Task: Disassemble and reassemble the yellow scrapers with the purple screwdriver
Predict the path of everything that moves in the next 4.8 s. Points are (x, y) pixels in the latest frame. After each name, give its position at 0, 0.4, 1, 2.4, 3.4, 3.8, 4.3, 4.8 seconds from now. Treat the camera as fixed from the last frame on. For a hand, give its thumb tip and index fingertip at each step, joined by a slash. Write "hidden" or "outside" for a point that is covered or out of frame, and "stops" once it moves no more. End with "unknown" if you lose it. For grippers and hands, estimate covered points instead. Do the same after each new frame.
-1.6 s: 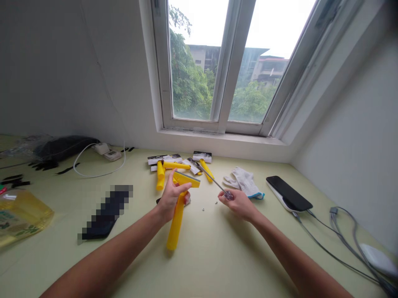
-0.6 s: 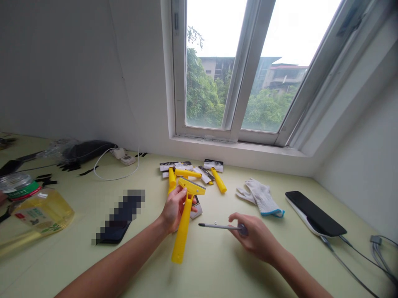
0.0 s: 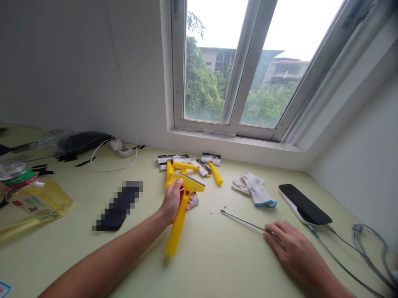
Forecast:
yellow scraper: (181, 214) (184, 216) (192, 224) (197, 244) (197, 244) (194, 240) (196, 234) (209, 222)
purple-handled screwdriver: (261, 229) (284, 238) stops
small metal screw: (211, 213) (211, 213) (222, 194) hidden hidden hidden hidden hidden
small metal screw: (225, 207) (225, 207) (225, 207) (225, 207) (225, 207) (225, 207) (218, 201) hidden
left hand: (186, 179)/(187, 184) (188, 180)/(191, 188) (203, 196)/(205, 197) (218, 213)/(218, 212) (216, 214)/(217, 212) (210, 204)/(212, 211) (210, 200)/(212, 203) (217, 193)/(227, 183)
right hand: (266, 235)/(265, 232) (233, 221)/(228, 216) (222, 197)/(221, 200) (214, 207)/(213, 209) (216, 203)/(215, 202) (230, 205)/(225, 205) (220, 202)/(218, 203) (226, 196)/(222, 195)

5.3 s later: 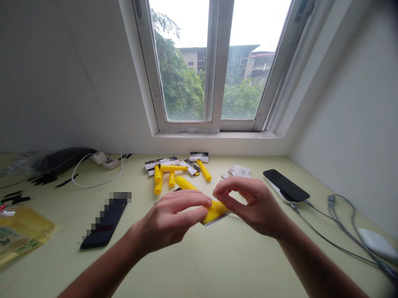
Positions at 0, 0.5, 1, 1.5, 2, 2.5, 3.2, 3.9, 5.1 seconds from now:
yellow scraper: (196, 195) (202, 193) (198, 203) (192, 226) (213, 213) (202, 187) (200, 184) (194, 181) (207, 204)
purple-handled screwdriver: (252, 222) (252, 222) (252, 222) (252, 222) (252, 222) (252, 222) (252, 222) (252, 222) (251, 174)
left hand: (198, 216)/(213, 215) (203, 223)/(211, 224) (194, 199)/(194, 189) (201, 192)/(197, 186) (200, 209)/(204, 204) (202, 210)/(207, 207) (200, 210)/(206, 208) (196, 206)/(199, 204) (199, 229)/(206, 232)
right hand: (220, 198)/(217, 198) (219, 222)/(212, 220) (226, 187)/(224, 188) (218, 201)/(218, 203) (217, 193)/(214, 189) (214, 204)/(208, 204) (208, 205)/(202, 205) (209, 199)/(199, 195) (269, 155)/(272, 148)

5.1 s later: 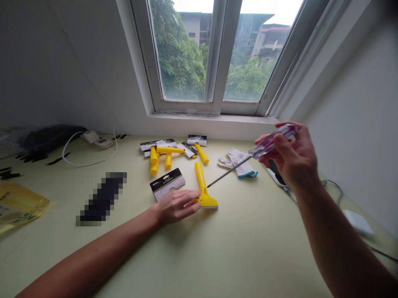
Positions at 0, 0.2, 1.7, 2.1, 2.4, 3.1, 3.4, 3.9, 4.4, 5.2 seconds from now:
yellow scraper: (203, 185) (203, 184) (202, 186) (205, 194) (191, 208) (168, 194) (168, 196) (169, 199) (161, 199) (165, 197)
purple-handled screwdriver: (252, 156) (240, 159) (241, 159) (246, 153) (240, 153) (230, 176) (226, 179) (232, 181) (228, 181) (224, 181)
left hand: (195, 208)/(201, 210) (193, 206)/(199, 206) (192, 204)/(202, 207) (191, 189)/(197, 187) (182, 170)/(182, 166) (179, 168)/(177, 164) (176, 166)/(174, 162) (180, 181)/(183, 167) (178, 173)/(177, 180) (180, 169)/(178, 181)
right hand: (276, 135)/(280, 128) (254, 139)/(256, 133) (259, 139)/(256, 128) (273, 134)/(265, 127) (270, 136)/(260, 139) (256, 175)/(248, 177) (249, 182)/(243, 182) (254, 188)/(250, 184) (253, 196)/(251, 185) (252, 197)/(248, 184)

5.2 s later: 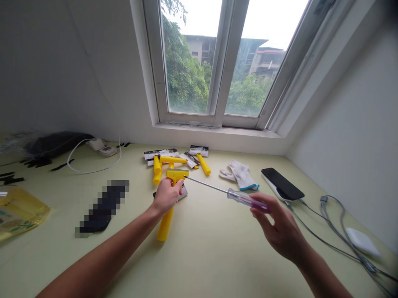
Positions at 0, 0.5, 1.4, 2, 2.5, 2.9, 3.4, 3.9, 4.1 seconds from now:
yellow scraper: (169, 207) (167, 208) (169, 209) (170, 210) (172, 213) (172, 214) (167, 207) (163, 201) (167, 202)
purple-handled screwdriver: (229, 193) (235, 192) (237, 202) (239, 195) (243, 201) (237, 187) (229, 189) (255, 177) (238, 184)
left hand: (184, 179)/(182, 191) (186, 182)/(182, 192) (189, 183)/(183, 193) (191, 186)/(186, 201) (192, 187)/(186, 201) (190, 186)/(185, 195) unknown
right hand: (255, 210)/(251, 197) (260, 201)/(257, 193) (262, 207)/(263, 199) (264, 209)/(259, 196) (267, 205)/(266, 200) (259, 191)/(259, 179) (248, 199)/(248, 188) (269, 186)/(271, 180) (248, 191)/(254, 188)

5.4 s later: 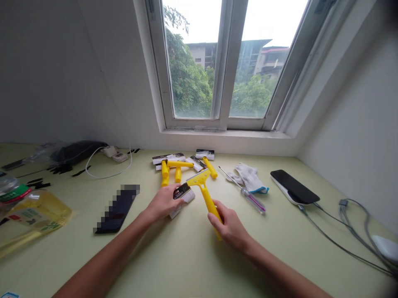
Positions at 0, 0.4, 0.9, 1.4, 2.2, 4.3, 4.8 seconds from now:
yellow scraper: (208, 201) (225, 179) (210, 191) (216, 191) (206, 194) (211, 210) (206, 176)
black and white cardboard sleeve: (182, 197) (200, 211) (208, 214) (200, 209) (204, 201) (208, 181) (204, 157)
left hand: (184, 198)/(183, 186) (194, 218)/(197, 219) (202, 223)/(204, 225) (202, 223)/(195, 205) (202, 206)/(198, 187) unknown
right hand: (209, 214)/(207, 208) (216, 191)/(219, 183) (204, 204)/(210, 200) (206, 199)/(210, 197) (208, 185)/(205, 180) (216, 180)/(215, 175) (211, 153)/(213, 152)

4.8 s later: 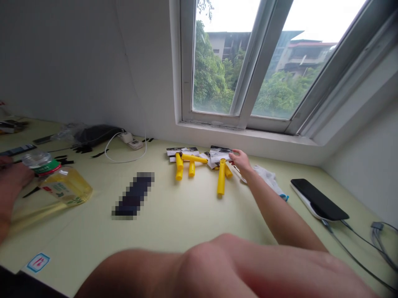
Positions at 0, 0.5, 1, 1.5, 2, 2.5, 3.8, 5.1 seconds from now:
yellow scraper: (222, 175) (220, 166) stops
purple-handled screwdriver: (244, 180) (251, 186) (260, 194) (262, 194) stops
yellow scraper in cardboard sleeve: (198, 160) (198, 160) (202, 160) (194, 173) (219, 191) (222, 198) (214, 206) (215, 213)
white work gloves with blue cuffs: (269, 181) (269, 181) (269, 181) (269, 181) (269, 181) (269, 181) (266, 165) (296, 172)
right hand: (230, 151)/(231, 151) (224, 146)/(226, 145) (268, 203)/(266, 194) (271, 204)/(269, 196) (234, 184)/(229, 182) (225, 187)/(221, 195) (271, 168)/(269, 166) (244, 188)/(242, 187)

